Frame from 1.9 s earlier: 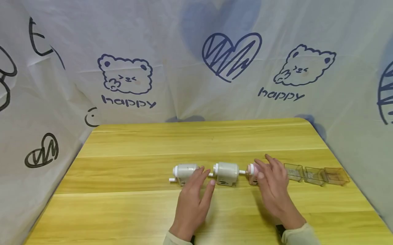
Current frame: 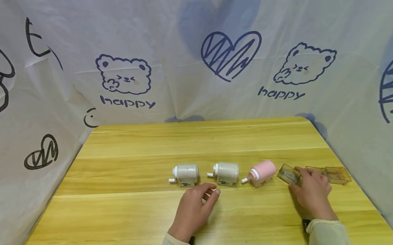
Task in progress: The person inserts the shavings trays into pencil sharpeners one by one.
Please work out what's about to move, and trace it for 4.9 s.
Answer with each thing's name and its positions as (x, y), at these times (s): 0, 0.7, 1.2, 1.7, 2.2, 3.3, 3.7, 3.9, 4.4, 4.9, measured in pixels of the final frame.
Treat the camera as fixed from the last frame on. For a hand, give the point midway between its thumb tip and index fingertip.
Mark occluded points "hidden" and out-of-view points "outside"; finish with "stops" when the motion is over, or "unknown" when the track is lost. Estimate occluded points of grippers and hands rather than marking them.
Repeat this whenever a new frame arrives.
gray pencil sharpener: (186, 175) (186, 175) (186, 175) (186, 175) (186, 175) (186, 175) (188, 175) (188, 177) (190, 182) (200, 192)
clear gray shavings tray: (289, 175) (287, 180) (282, 190) (269, 200) (256, 204) (243, 205) stops
left hand: (216, 185) (216, 186) (215, 185) (211, 180) (203, 174) (189, 170) (190, 174) (189, 174) (191, 177) (200, 186)
right hand: (287, 172) (282, 177) (276, 187) (264, 196) (254, 200) (241, 201) stops

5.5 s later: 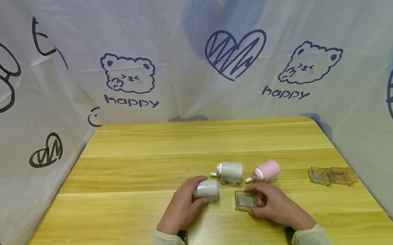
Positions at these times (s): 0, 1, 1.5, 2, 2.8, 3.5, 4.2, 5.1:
clear gray shavings tray: (246, 201) (242, 201) (239, 200) (235, 201) (228, 201) (228, 201) (228, 200) (226, 198)
right hand: (242, 197) (239, 197) (237, 196) (233, 197) (227, 196) (226, 195) stops

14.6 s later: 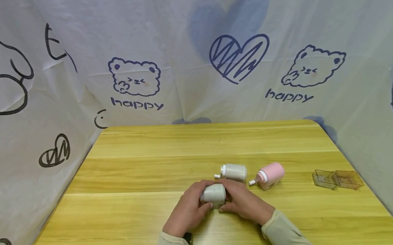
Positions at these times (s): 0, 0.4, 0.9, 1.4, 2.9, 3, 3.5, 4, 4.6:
gray pencil sharpener: (213, 195) (213, 195) (204, 184) (200, 181) stops
clear gray shavings tray: (325, 179) (325, 179) (325, 179) (325, 179) (319, 179) (317, 178) (312, 178) (301, 181) (292, 195)
right hand: (213, 192) (215, 191) (234, 198) (264, 179) (313, 173) (313, 173) (303, 173) (294, 177) (286, 190)

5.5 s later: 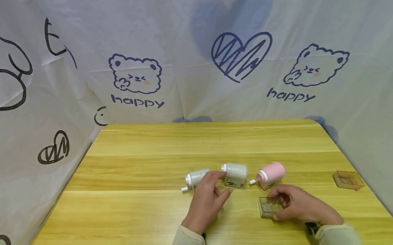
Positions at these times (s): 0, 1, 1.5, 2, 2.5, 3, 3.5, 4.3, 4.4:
gray pencil sharpener: (235, 175) (235, 175) (236, 174) (241, 186) (233, 196) (233, 198) stops
clear gray shavings tray: (270, 208) (263, 211) (263, 210) (263, 210) (262, 209) stops
left hand: (227, 178) (232, 166) (233, 168) (237, 179) (231, 189) (230, 192) stops
right hand: (267, 202) (259, 206) (260, 206) (259, 206) (258, 205) stops

